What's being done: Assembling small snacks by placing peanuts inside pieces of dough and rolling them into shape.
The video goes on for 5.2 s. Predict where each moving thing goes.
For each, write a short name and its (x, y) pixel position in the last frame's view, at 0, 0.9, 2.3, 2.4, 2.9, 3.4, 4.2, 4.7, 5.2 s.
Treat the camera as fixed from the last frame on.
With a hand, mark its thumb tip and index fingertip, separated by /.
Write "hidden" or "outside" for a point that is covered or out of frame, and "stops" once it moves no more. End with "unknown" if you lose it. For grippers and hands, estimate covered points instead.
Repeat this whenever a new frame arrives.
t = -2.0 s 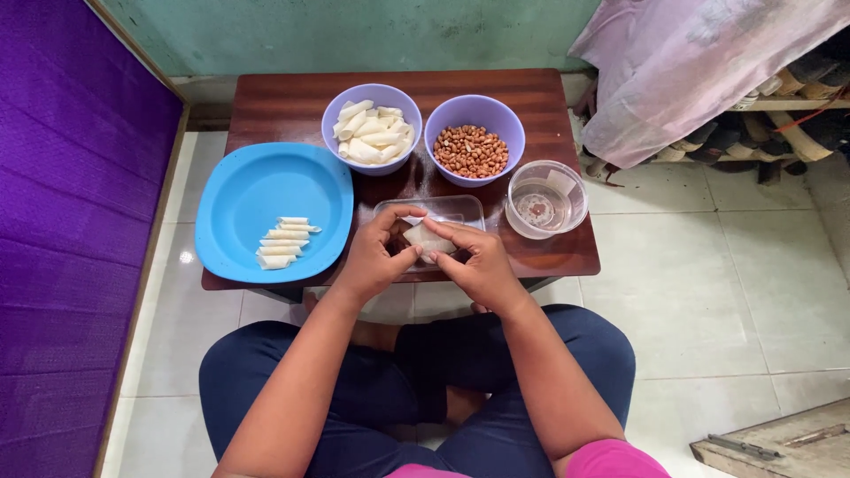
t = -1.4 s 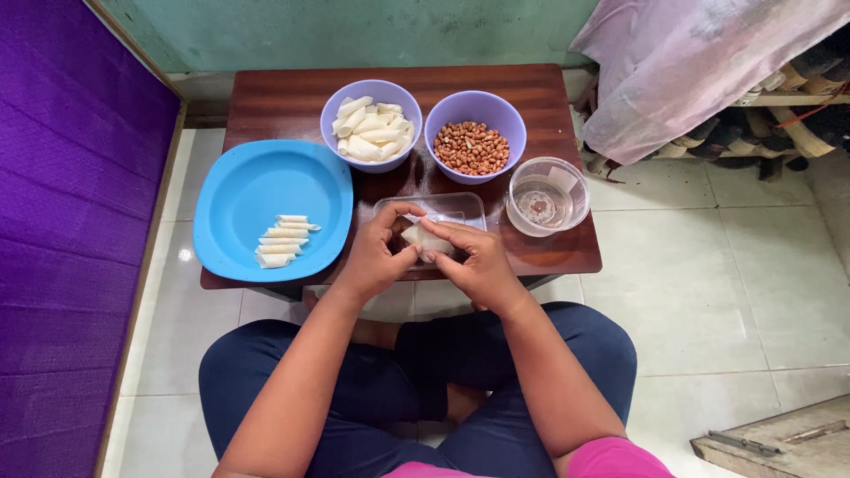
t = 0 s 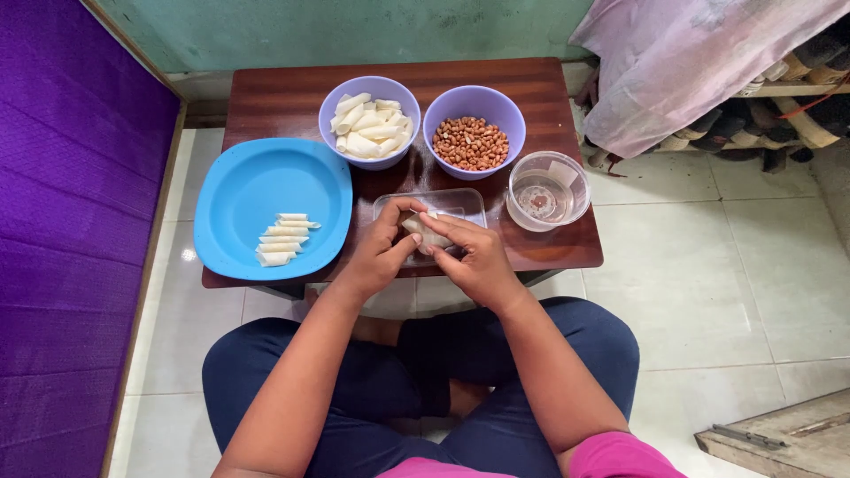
left hand: (416, 240)/(424, 213) (414, 240)/(419, 206) (425, 242)/(419, 212) (424, 243)/(420, 212) (424, 246)/(418, 218) (425, 249)/(413, 226) (423, 246)/(412, 224) (417, 245)/(421, 233) (420, 248)/(419, 222)
right hand: (428, 251)/(419, 218) (428, 251)/(421, 219) (436, 234)/(434, 235) (437, 235)/(435, 235) (436, 236)/(437, 239) (439, 238)/(436, 244) (438, 241)/(436, 246) (450, 234)/(449, 226) (437, 245)/(434, 211)

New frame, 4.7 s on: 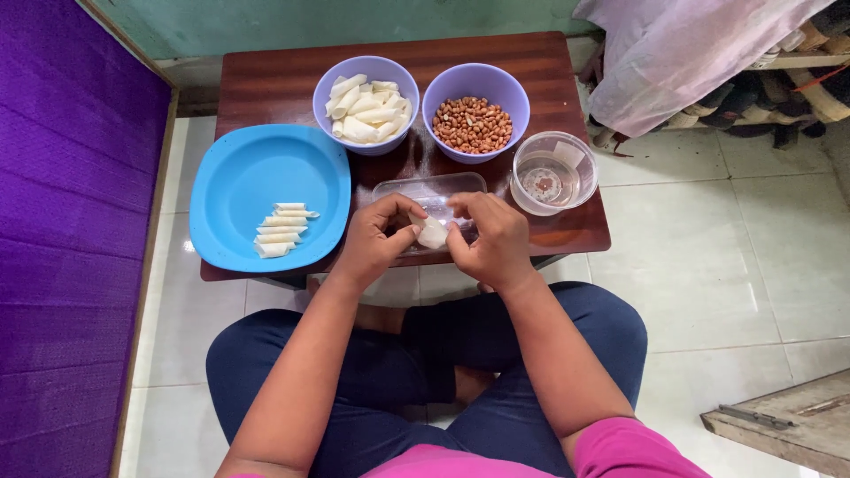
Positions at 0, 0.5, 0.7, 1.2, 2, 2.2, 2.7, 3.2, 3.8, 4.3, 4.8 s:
flat white dough piece: (432, 234) (425, 224) (425, 228) (429, 227) (433, 220) (435, 209) stops
pinch of peanuts: hidden hidden hidden hidden hidden hidden hidden hidden (477, 109) (460, 180) hidden
left hand: (417, 232)/(421, 220) (420, 236)/(419, 209) (420, 236)/(422, 208) (412, 229)/(429, 208) (432, 236)/(435, 209) (429, 219)/(429, 213) (450, 123)/(455, 122) (460, 115)/(463, 115) (474, 117)/(479, 112) (457, 184)/(453, 166) (417, 220)/(426, 214)
right hand: (451, 220)/(450, 212) (437, 233)/(433, 197) (440, 233)/(436, 199) (448, 236)/(445, 244) (465, 236)/(465, 232) (512, 180)/(502, 178) (494, 115)/(486, 118) (496, 108)/(487, 102) (505, 111)/(486, 79) (477, 191)/(476, 186) (472, 205)/(471, 201)

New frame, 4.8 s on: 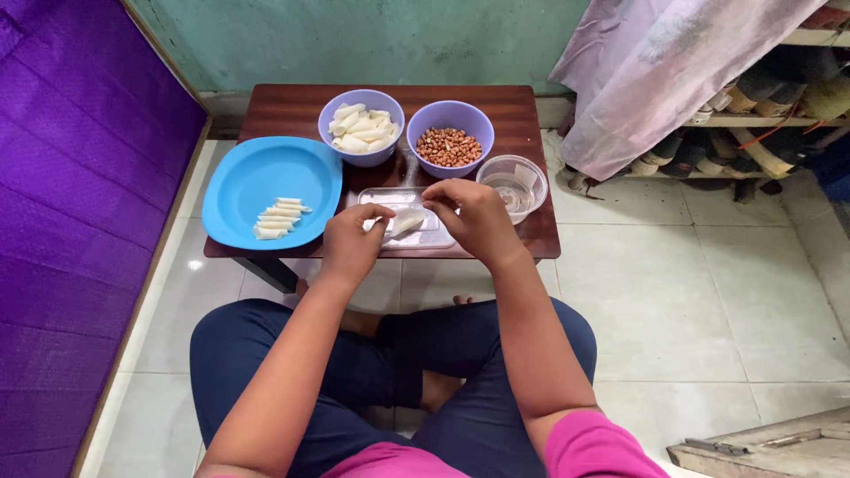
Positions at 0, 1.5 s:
right hand: (427, 206)/(425, 201) (414, 221)/(414, 215)

